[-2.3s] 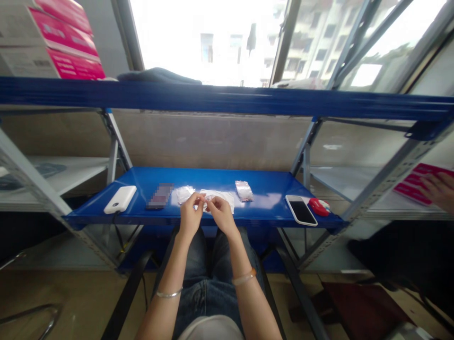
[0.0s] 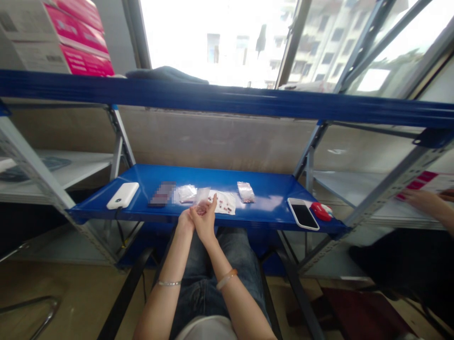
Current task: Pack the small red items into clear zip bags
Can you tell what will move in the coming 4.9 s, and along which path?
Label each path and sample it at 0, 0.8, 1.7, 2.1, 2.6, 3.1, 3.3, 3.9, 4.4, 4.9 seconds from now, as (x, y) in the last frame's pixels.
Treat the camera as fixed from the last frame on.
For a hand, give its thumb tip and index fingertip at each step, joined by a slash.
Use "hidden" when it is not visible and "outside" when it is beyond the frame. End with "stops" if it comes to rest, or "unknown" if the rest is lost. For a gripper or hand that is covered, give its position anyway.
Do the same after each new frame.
clear zip bag: (204, 200) (250, 197) (248, 196) (246, 196) (243, 197) (237, 196) (230, 193) (210, 191) (211, 200) (214, 202)
bunch of small red items: hidden (206, 215) (205, 214) (203, 212) (203, 210) (204, 206) (210, 203) hidden hidden hidden
right hand: (192, 207)/(216, 193) (242, 195)/(254, 197) (237, 195)/(244, 192) (236, 195)/(243, 192) (233, 196)/(240, 193) (227, 196)/(239, 194) (219, 199)/(235, 193) (215, 201)/(215, 203) (218, 199)/(218, 202) (220, 199)/(219, 202)

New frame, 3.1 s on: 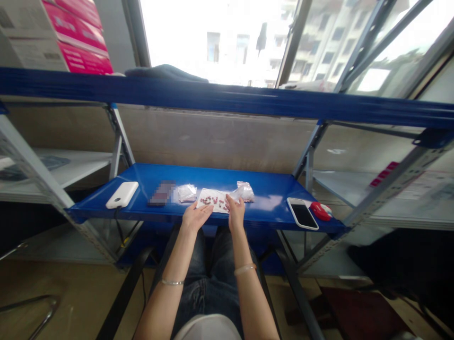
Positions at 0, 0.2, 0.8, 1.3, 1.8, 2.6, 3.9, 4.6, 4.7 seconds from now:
clear zip bag: (236, 195) (229, 193) (210, 191) (211, 199) (213, 202) (214, 199) (186, 192) stops
left hand: (200, 201)/(208, 201) (206, 197)/(210, 194) (203, 194)/(204, 193) (207, 196)/(206, 198) (211, 198)/(212, 199) (215, 198)/(218, 197) (183, 199)/(183, 190) (181, 200)/(180, 195) (184, 201)/(184, 197)
right hand: (227, 195)/(238, 193) (219, 198)/(234, 192) (214, 200)/(214, 203) (217, 198)/(217, 201) (220, 198)/(218, 202) (216, 200)/(214, 201) (188, 198)/(193, 198) (246, 200)/(245, 197) (249, 201)/(247, 197)

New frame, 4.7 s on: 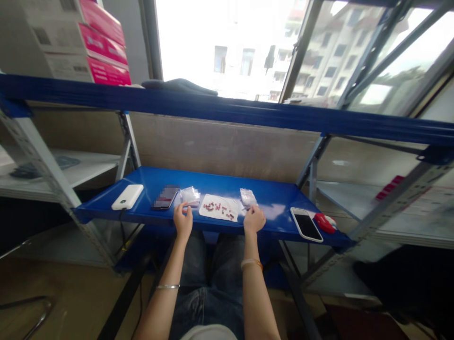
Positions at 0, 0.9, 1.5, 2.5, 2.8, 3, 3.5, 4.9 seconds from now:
clear zip bag: (248, 198) (222, 205) (219, 207) (216, 210) (216, 208) (211, 207) (213, 207) (219, 207)
left hand: (188, 207)/(188, 202) (212, 203)/(213, 202) (218, 205)/(221, 202) (217, 207)/(214, 216) (212, 208)/(212, 215) (208, 205)/(207, 209) (211, 209)/(214, 203) (214, 206)/(211, 196)
right hand: (253, 210)/(250, 206) (225, 205)/(230, 203) (217, 204)/(212, 209) (216, 204)/(216, 214) (217, 207)/(219, 216) (217, 208)/(218, 217) (214, 208)/(215, 217) (222, 200)/(220, 202)

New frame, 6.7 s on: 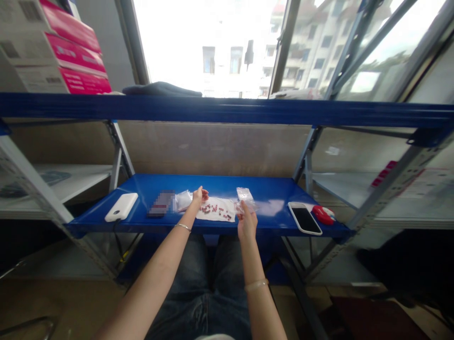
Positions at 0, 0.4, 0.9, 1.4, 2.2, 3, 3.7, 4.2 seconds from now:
clear zip bag: (246, 207) (245, 206) (242, 207) (216, 216) (208, 201) (210, 196) stops
left hand: (203, 184)/(208, 188) (204, 184)/(210, 192) (214, 188)/(217, 195) (220, 204)/(221, 205) (203, 206)/(203, 206) (208, 210)/(207, 211) (211, 210)/(211, 211) (210, 209)/(212, 211)
right hand: (242, 202)/(247, 202) (243, 203)/(243, 204) (239, 201)/(238, 201) (215, 213)/(211, 213) (214, 210)/(212, 218) (219, 207)/(219, 210) (216, 208)/(215, 211) (213, 209)/(213, 211)

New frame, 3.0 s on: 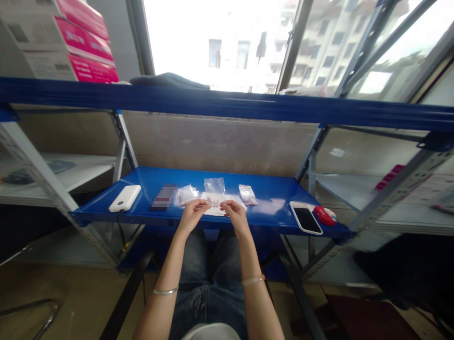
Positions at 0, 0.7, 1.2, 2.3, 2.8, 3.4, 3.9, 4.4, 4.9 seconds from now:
clear zip bag: (214, 191) (214, 191) (213, 191) (208, 197) (187, 195) stops
clear zip bag: (248, 194) (248, 194) (248, 194) (248, 194) (248, 194) (247, 194) (247, 195) (225, 203) (222, 204)
left hand: (210, 205)/(210, 206) (213, 205)/(214, 206) (213, 204)/(214, 206) (201, 202)/(202, 203) (182, 201)/(182, 195) (205, 197)/(205, 189) (229, 207)/(230, 198) (218, 202)/(217, 202) (217, 201)/(218, 202)
right hand: (222, 203)/(222, 206) (218, 203)/(218, 206) (216, 205)/(215, 206) (213, 203)/(208, 205) (194, 205)/(190, 202) (237, 198)/(238, 190) (248, 201)/(247, 198) (231, 205)/(229, 204) (225, 196)/(222, 206)

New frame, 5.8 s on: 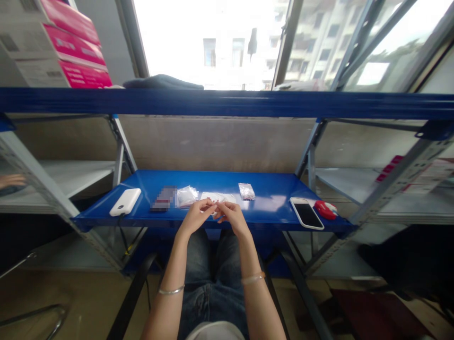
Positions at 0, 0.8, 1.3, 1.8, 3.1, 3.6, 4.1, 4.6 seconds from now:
left hand: (217, 206)/(217, 209) (222, 204)/(221, 215) (220, 203)/(221, 210) (214, 203)/(215, 205) (211, 207)/(223, 200) (210, 207)/(214, 205) (209, 210)/(216, 205) (197, 199)/(199, 196)
right hand: (217, 202)/(216, 211) (218, 204)/(220, 215) (220, 202)/(225, 215) (218, 204)/(218, 211) (222, 197)/(213, 205) (213, 201)/(210, 208) (214, 202)/(209, 207) (218, 198)/(216, 199)

